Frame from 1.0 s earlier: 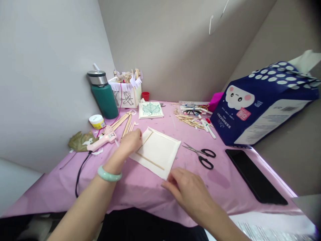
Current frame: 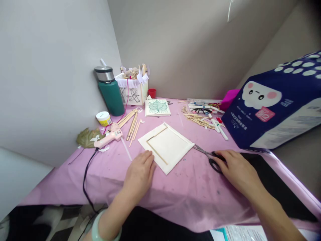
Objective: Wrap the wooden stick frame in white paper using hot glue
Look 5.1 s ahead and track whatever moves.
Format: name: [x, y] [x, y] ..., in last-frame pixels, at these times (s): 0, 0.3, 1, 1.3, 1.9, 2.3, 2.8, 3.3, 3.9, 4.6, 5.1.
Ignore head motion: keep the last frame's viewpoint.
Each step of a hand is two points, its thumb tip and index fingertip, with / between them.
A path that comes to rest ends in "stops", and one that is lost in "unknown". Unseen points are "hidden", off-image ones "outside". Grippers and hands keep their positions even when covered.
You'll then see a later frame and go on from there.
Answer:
white paper with wooden stick frame: [166, 146] [167, 147] [167, 157] [168, 157] [168, 158] [171, 153] [172, 152] [171, 152] [171, 149] stops
left hand: [154, 162]/[156, 154] [145, 150]/[149, 146] [141, 163]/[145, 157] [142, 171]/[148, 170] [145, 171]/[148, 174] [147, 168]/[150, 167] [156, 169]/[157, 171] [154, 167]/[156, 169] [156, 162]/[156, 164] [152, 154]/[154, 156] [157, 158]/[157, 161]
right hand: [216, 155]/[216, 153] [196, 170]/[193, 168] [198, 192]/[192, 187] [196, 191]/[188, 186] [192, 160]/[193, 167] [193, 153]/[195, 154] [201, 178]/[195, 174] [200, 177]/[193, 174] [195, 171]/[192, 170] [195, 163]/[195, 167] [194, 163]/[194, 167]

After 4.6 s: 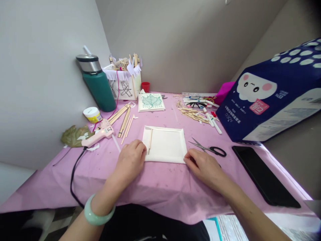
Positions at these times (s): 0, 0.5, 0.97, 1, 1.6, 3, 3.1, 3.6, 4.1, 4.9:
black-handled scissors: [208, 151] [208, 151] [208, 151] [208, 151] [208, 151] [208, 151] [208, 151] [208, 151] [208, 151] [210, 157]
left hand: [145, 151]/[147, 154] [149, 156]/[150, 158] [152, 151]/[154, 152] [156, 156]/[159, 155] [174, 176]/[175, 162] [172, 161]/[176, 161] [172, 160]/[177, 160] [174, 161]/[180, 162] [182, 155]/[186, 155] [182, 158]/[186, 161]
right hand: [188, 158]/[188, 162] [188, 158]/[188, 163] [189, 159]/[188, 163] [189, 159]/[188, 163] [185, 161]/[181, 158] [177, 166]/[173, 162] [180, 166]/[174, 160] [184, 158]/[184, 162] [188, 158]/[187, 161] [220, 162]/[211, 156]

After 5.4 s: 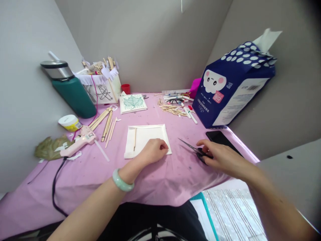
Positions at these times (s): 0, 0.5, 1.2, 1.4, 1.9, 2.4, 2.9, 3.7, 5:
black-handled scissors: [197, 151] [189, 156] [183, 156] [182, 156] [179, 155] [179, 155] [184, 137] stops
small white paper scrap: hidden hidden hidden hidden hidden hidden [160, 150] hidden [154, 173]
left hand: [164, 150]/[168, 151] [167, 150]/[167, 152] [168, 150]/[168, 151] [167, 149]/[168, 151] [168, 149]/[168, 150] [166, 145]/[167, 146] [158, 143]/[161, 142] [162, 165]/[164, 155] [75, 151]/[74, 142]
right hand: [203, 157]/[196, 148] [197, 161]/[186, 154] [189, 160]/[179, 156] [189, 159]/[178, 155] [185, 160]/[176, 155] [185, 157]/[178, 153] [177, 147]/[175, 146] [172, 146]/[170, 150] [159, 168]/[154, 155]

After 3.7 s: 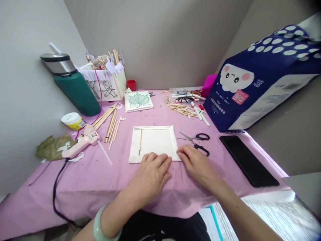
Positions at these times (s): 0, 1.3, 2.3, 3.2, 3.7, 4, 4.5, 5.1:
white paper with wooden stick frame: [154, 143] [153, 146] [154, 150] stops
pink hot glue gun: [84, 139] [84, 141] [96, 143] [158, 170] [164, 170] [165, 169] [166, 169] [157, 170]
left hand: [171, 173]/[173, 162] [77, 152]/[77, 143] [98, 164]/[101, 156] [163, 184]/[158, 198] [167, 183]/[160, 206] [167, 182]/[161, 204] [167, 182]/[159, 205] [162, 182]/[152, 205]
right hand: [182, 153]/[179, 156] [168, 178]/[162, 163] [152, 214]/[143, 190] [197, 175]/[190, 173] [196, 174]/[191, 174] [195, 174]/[190, 174] stops

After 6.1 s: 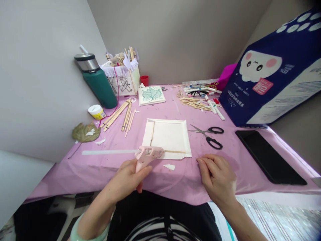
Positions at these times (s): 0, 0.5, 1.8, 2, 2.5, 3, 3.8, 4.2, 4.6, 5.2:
pink hot glue gun: [148, 156] [139, 155] [135, 158] [142, 157] [109, 125] stops
left hand: [151, 167]/[142, 189] [142, 164]/[132, 188] [139, 168]/[129, 193] [145, 167]/[135, 191] [112, 133]/[106, 125] [115, 130]/[107, 123] [164, 154]/[164, 152] [165, 151]/[165, 151] stops
right hand: [201, 161]/[199, 161] [200, 161]/[199, 160] [199, 161]/[199, 160] [199, 161]/[199, 160] [192, 169]/[190, 164] [188, 172]/[182, 168] [182, 153]/[181, 154] [194, 158]/[194, 154] [192, 154]/[190, 155] [191, 154]/[189, 156]

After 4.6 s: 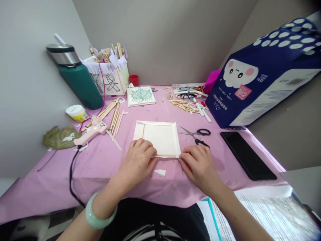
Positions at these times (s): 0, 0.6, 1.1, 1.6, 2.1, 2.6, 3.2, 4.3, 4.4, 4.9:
right hand: [182, 158]/[181, 159] [182, 158]/[180, 160] [181, 157]/[181, 157] [180, 160]/[182, 156] [186, 157]/[188, 153] [181, 158]/[180, 160] [188, 153]/[180, 153] [181, 162]/[180, 153] [181, 161]/[179, 155] [185, 156]/[184, 150]

